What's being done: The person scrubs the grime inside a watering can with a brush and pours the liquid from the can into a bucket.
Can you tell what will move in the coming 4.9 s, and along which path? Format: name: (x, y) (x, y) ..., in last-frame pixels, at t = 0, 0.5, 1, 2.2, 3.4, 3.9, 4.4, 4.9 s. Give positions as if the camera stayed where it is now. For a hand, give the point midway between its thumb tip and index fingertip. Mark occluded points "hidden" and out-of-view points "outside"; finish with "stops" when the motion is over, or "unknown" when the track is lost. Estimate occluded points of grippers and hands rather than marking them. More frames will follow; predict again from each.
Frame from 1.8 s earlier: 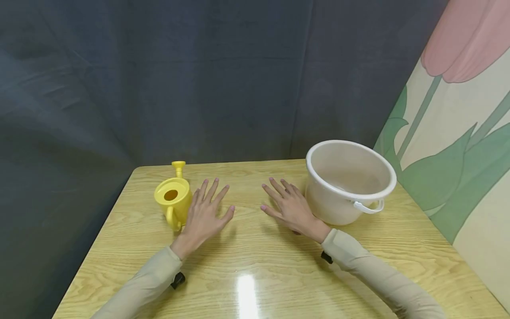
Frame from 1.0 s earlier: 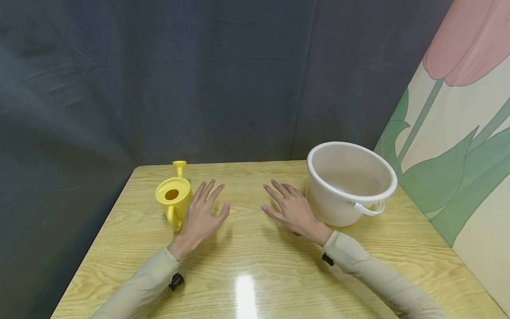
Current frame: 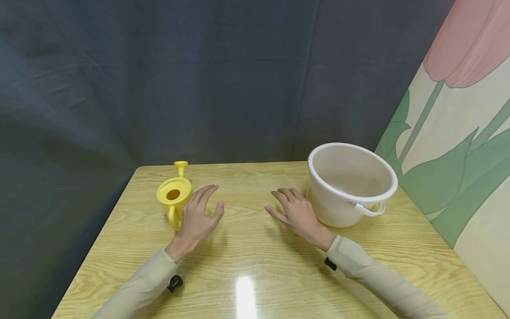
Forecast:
left hand: (226, 194) (219, 198) (211, 199) (190, 201) (176, 204) (171, 206) stops
right hand: (275, 200) (279, 202) (288, 204) (300, 216) (304, 221) stops

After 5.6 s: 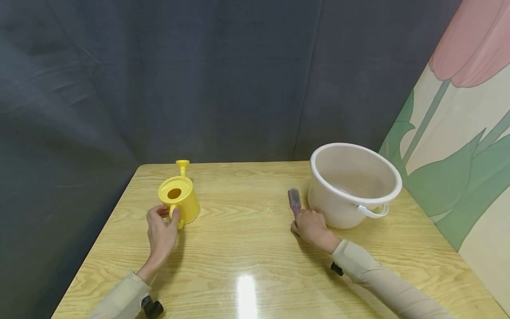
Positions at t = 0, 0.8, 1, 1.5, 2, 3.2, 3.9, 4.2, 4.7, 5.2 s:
yellow watering can: (180, 200) (180, 198) (180, 198) (180, 199) (180, 199) (180, 198) (185, 198) (189, 197) (195, 197) (203, 197)
brown scrub brush with gray bristles: (296, 208) (296, 208) (296, 208) (296, 209) (296, 210) (291, 208) (291, 206) (290, 205) (287, 200) (285, 199)
left hand: (176, 208) (176, 206) (177, 207) (178, 208) (181, 209) (177, 206) (177, 202) (179, 200) (185, 199) (193, 199)
right hand: (305, 225) (305, 225) (305, 225) (304, 226) (303, 228) (302, 226) (300, 220) (299, 219) (298, 214) (297, 212)

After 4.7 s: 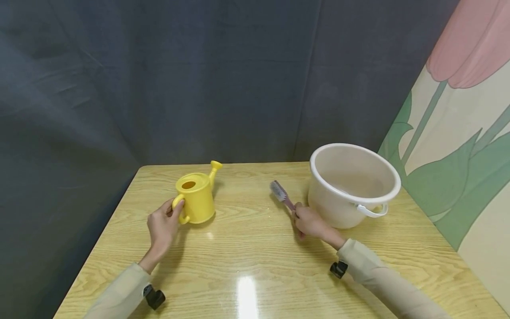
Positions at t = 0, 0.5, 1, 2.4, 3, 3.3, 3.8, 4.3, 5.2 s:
yellow watering can: (196, 198) (204, 198) (211, 194) (225, 192) (232, 191) (236, 192) (242, 191) (249, 191) (252, 192)
brown scrub brush with gray bristles: (287, 200) (285, 199) (286, 195) (287, 189) (288, 188) (289, 189) (288, 190) stops
left hand: (186, 200) (194, 200) (201, 196) (218, 194) (225, 193) (229, 194) (236, 194) (243, 193) (247, 196)
right hand: (298, 215) (297, 212) (297, 205) (299, 200) (301, 201) (302, 201) (301, 201) stops

